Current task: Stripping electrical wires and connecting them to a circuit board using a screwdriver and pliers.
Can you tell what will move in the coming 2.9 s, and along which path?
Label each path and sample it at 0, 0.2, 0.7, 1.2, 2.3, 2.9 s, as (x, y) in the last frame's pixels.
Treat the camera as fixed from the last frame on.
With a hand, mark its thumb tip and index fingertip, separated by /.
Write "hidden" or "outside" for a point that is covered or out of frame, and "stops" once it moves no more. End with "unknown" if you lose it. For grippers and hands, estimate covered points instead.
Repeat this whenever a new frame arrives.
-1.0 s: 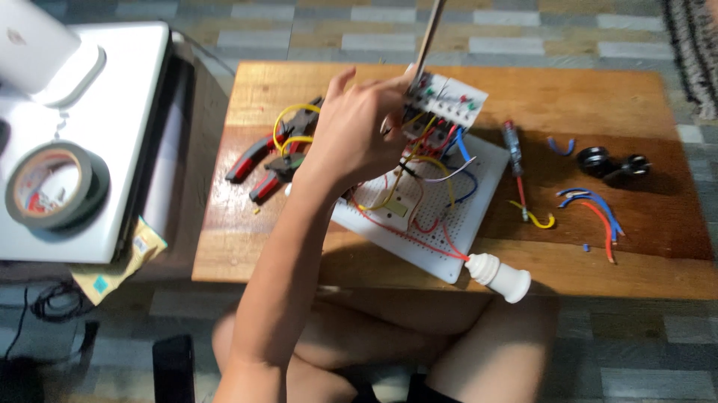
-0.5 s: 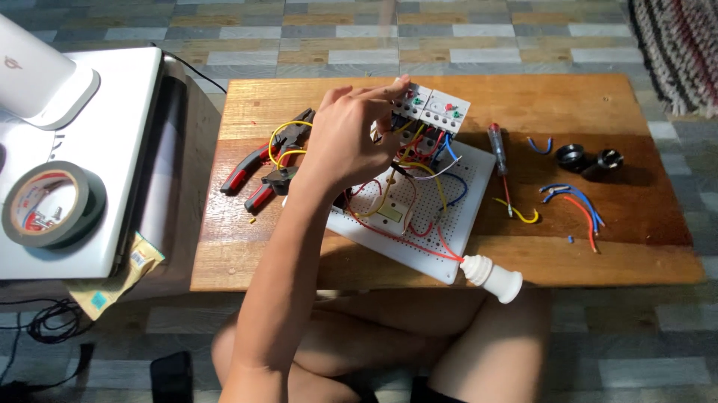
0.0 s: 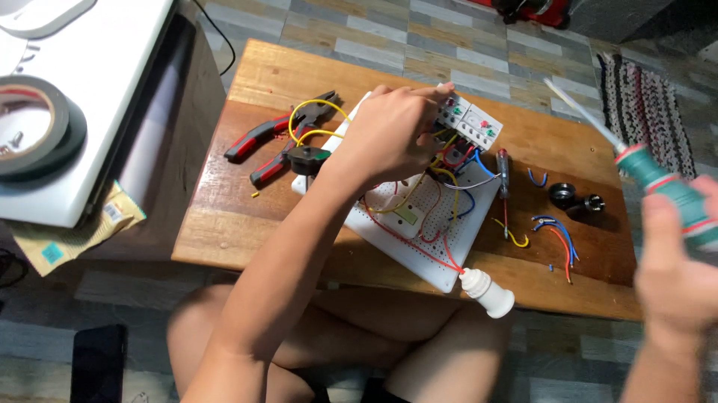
green-handled screwdriver: hidden (583, 193) (536, 208) (547, 205) (547, 205) hidden
white perforated circuit board with breakers, wires and lamp socket: (420, 199) (420, 199) (420, 199) (420, 199) (412, 172) (404, 173)
left hand: (415, 142)/(407, 142) (417, 139)/(405, 142) (418, 138)/(410, 138) (408, 108)/(411, 108) (387, 119)/(393, 126) (402, 100)/(408, 88)

